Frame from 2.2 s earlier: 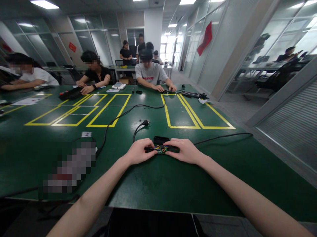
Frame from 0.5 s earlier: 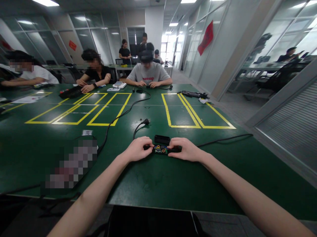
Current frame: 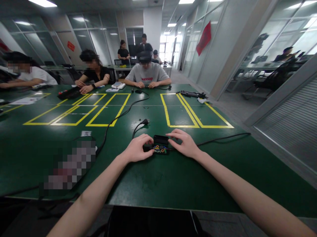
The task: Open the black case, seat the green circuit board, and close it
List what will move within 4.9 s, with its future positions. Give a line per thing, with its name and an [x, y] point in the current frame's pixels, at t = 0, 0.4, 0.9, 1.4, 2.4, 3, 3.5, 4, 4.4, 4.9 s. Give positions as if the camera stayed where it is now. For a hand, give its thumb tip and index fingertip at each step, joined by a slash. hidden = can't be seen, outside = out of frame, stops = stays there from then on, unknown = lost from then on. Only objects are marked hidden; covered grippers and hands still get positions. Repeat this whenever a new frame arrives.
black case lid: [161, 140] [160, 142] [160, 141] [159, 142] [161, 145] [162, 146] [163, 148] [165, 151] [168, 138] [202, 120]
black case base: [160, 152] [160, 153] [160, 153] [159, 153] [161, 149] [162, 150] [163, 151] [165, 154] [168, 141] [201, 122]
left hand: [153, 151]/[154, 145] [157, 157]/[159, 136] [157, 157]/[160, 136] [157, 157]/[160, 136] [158, 149]/[159, 144] [161, 152]/[161, 143] [163, 154]/[159, 149] [165, 157]/[160, 151] [161, 149]/[165, 135] [159, 153]/[161, 145]
right hand: [167, 142]/[164, 139] [165, 143]/[164, 141] [164, 142]/[168, 141] [165, 142]/[168, 142] [162, 151]/[160, 146] [161, 151]/[161, 145] [163, 154]/[162, 147] [166, 154]/[166, 151] [174, 137]/[176, 139] [201, 120]/[205, 122]

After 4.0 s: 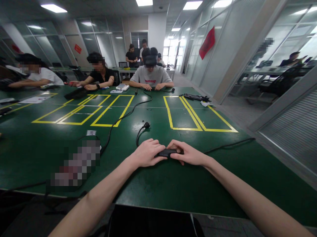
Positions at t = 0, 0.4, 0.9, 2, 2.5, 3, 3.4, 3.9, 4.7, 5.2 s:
black case lid: [168, 152] [171, 140] [205, 123] [215, 126] [217, 126] [220, 125] hidden hidden [216, 129] [202, 133]
black case base: [168, 155] [171, 143] [204, 125] [214, 128] [214, 128] [214, 128] [213, 128] [214, 129] [214, 131] [202, 138]
green circuit board with black power cord: hidden hidden hidden hidden hidden [214, 126] [215, 126] [216, 127] [226, 125] [209, 133]
left hand: [167, 158]/[163, 153] [164, 150]/[168, 137] [162, 154]/[164, 147] stops
right hand: [168, 156]/[168, 152] [177, 139]/[179, 141] [204, 123]/[208, 125] [212, 128]/[217, 128] unknown

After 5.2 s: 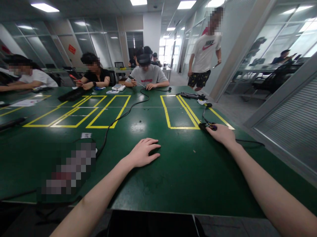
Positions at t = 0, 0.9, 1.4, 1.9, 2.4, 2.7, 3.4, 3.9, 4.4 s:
black case lid: [200, 132] [165, 145] [163, 144] [164, 144] [164, 141] [164, 141] [165, 139] stops
black case base: [200, 136] [168, 155] [169, 160] [170, 163] [170, 162] [170, 161] [168, 155] stops
green circuit board with black power cord: [207, 131] [169, 151] [169, 152] [168, 152] [167, 150] [167, 150] [166, 146] [167, 146] [168, 153]
left hand: [159, 155]/[161, 148] [162, 156]/[166, 150] [163, 163]/[163, 148] [165, 168]/[165, 148] [165, 161]/[163, 146] [159, 150]/[162, 146] [157, 146]/[160, 145] [157, 143]/[159, 145] [158, 151]/[159, 153]

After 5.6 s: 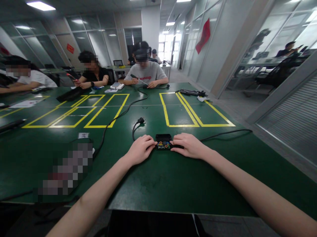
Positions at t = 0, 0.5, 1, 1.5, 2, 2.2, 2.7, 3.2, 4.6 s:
black case lid: [163, 138] [163, 138] [164, 137] [163, 137] [162, 138] [162, 142] [164, 146] [165, 149] [164, 149]
left hand: [155, 145]/[156, 147] [157, 150]/[156, 147] [157, 151]/[158, 144] [157, 152]/[156, 133] [157, 151]/[158, 135] [157, 151]/[158, 142] [159, 152]/[160, 145] [163, 155]/[158, 151] [163, 155]/[164, 147]
right hand: [171, 149]/[172, 148] [169, 140]/[167, 137] [170, 140]/[168, 135] [170, 140]/[167, 135] [169, 140]/[167, 137] [169, 146]/[167, 143] [168, 153]/[162, 145] [165, 155]/[166, 150] [165, 155]/[165, 150]

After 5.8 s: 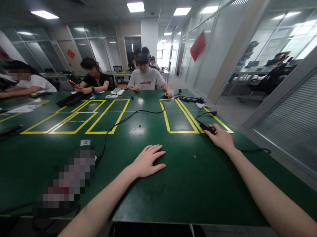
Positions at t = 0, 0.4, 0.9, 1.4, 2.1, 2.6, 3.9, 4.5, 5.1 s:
black case lid: [207, 128] [211, 128] [212, 125] [217, 128] [212, 130] [201, 130] [162, 148] [162, 147] [162, 145]
black case base: [206, 130] [210, 130] [209, 130] [209, 131] [209, 132] [199, 133] [166, 172] [164, 171] [163, 162]
green circuit board with black power cord: hidden hidden [209, 128] [209, 128] [219, 126] [208, 131] [165, 158] [164, 155] [163, 153]
left hand: [165, 167]/[166, 153] [165, 166]/[166, 153] [165, 167]/[166, 153] [166, 167]/[167, 153] [165, 167]/[167, 153] [166, 167]/[167, 153] [164, 177]/[164, 152] [165, 171]/[161, 154] [157, 153]/[159, 151]
right hand: [205, 129]/[208, 128] [207, 130]/[212, 129] [213, 125]/[214, 127] [211, 128]/[215, 128] [213, 127]/[216, 124] [201, 132]/[205, 131] [163, 161]/[161, 154] [163, 158]/[168, 155] [166, 156]/[167, 152]

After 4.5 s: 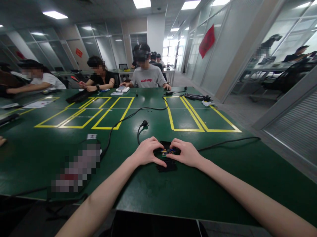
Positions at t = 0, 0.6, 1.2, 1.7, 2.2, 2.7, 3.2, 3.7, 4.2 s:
black case base: [166, 167] [166, 158] [167, 158] [167, 158] [167, 153] stops
left hand: [168, 168]/[164, 151] [160, 149]/[162, 147] [153, 146]/[155, 147] [153, 154]/[152, 154] [156, 150]/[160, 149] [157, 150]/[159, 152] [162, 152]/[162, 140] [161, 156]/[161, 134] [161, 156]/[162, 135]
right hand: [166, 155]/[171, 152] [169, 153]/[170, 149] [177, 146]/[178, 147] [177, 155]/[179, 157] [176, 149]/[178, 153] [175, 154]/[174, 153] [176, 142]/[172, 140] [173, 145]/[171, 137] [174, 145]/[170, 139]

